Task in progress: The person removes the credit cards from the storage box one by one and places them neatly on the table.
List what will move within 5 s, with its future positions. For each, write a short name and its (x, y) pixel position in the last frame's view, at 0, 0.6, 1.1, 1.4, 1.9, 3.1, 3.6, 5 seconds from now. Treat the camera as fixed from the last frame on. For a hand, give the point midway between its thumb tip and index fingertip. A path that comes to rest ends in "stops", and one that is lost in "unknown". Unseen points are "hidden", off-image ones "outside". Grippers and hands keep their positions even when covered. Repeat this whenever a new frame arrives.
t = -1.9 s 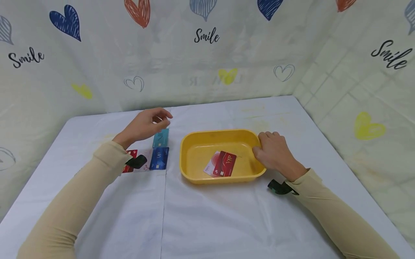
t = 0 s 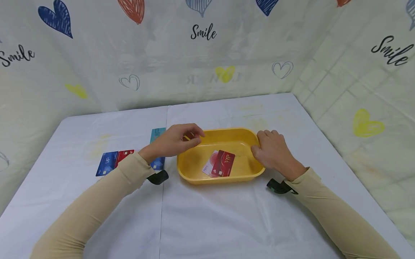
left hand: (207, 140) (216, 146) (227, 152) (231, 156) (230, 158) (231, 161) (231, 161) (232, 155)

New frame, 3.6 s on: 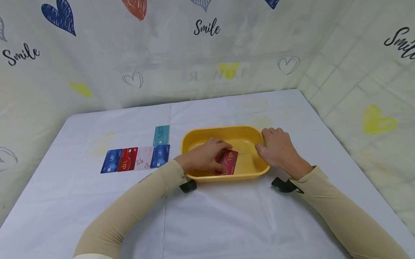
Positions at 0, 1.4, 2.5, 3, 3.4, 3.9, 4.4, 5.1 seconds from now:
red VIP card: (227, 163) (230, 162) (231, 162) (231, 162) (231, 162) (232, 162) (232, 157) (228, 149)
left hand: (235, 159) (235, 153) (237, 157) (236, 158) (234, 157) (234, 157) (234, 151) (230, 144)

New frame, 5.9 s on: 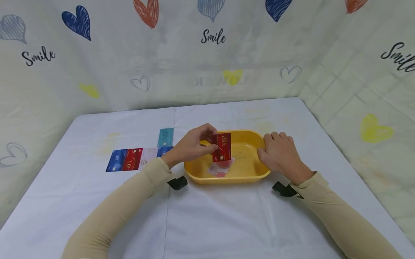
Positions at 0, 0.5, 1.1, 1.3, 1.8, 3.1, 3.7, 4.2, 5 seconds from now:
red VIP card: (222, 147) (213, 144) (198, 137) (193, 136) (186, 133) (169, 128) (160, 126) (154, 126) (147, 129)
left hand: (223, 143) (214, 139) (199, 132) (193, 131) (185, 127) (167, 118) (157, 116) (151, 116) (144, 119)

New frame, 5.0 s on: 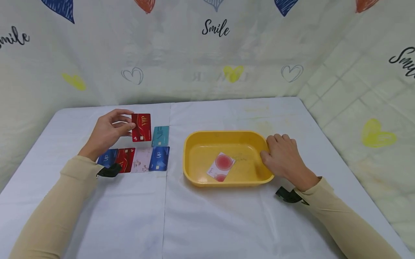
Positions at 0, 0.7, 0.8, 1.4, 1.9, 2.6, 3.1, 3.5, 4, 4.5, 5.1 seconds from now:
red VIP card: (141, 127) (137, 129) (138, 130) (139, 133) (141, 134) (144, 136) stops
left hand: (138, 117) (135, 119) (135, 120) (137, 123) (139, 125) (143, 129) (145, 130) (143, 130) (142, 126) (148, 122) (156, 120)

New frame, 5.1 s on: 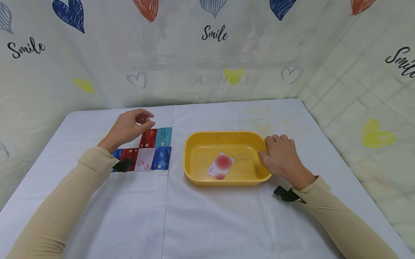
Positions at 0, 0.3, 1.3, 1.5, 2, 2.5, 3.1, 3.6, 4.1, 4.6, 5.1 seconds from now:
left hand: (158, 121) (164, 121) (195, 125) (201, 125) (214, 134) (224, 144) (229, 156) (230, 162) (231, 165) stops

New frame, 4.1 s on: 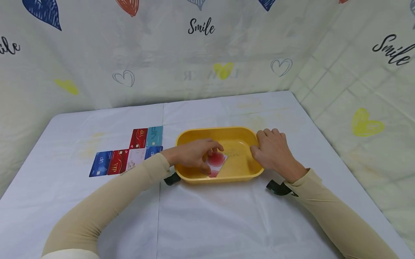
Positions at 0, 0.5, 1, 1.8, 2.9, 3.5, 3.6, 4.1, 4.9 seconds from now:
left hand: (223, 163) (223, 163) (223, 164) (222, 163) (222, 163) (222, 159) (222, 158) (223, 157) (223, 152)

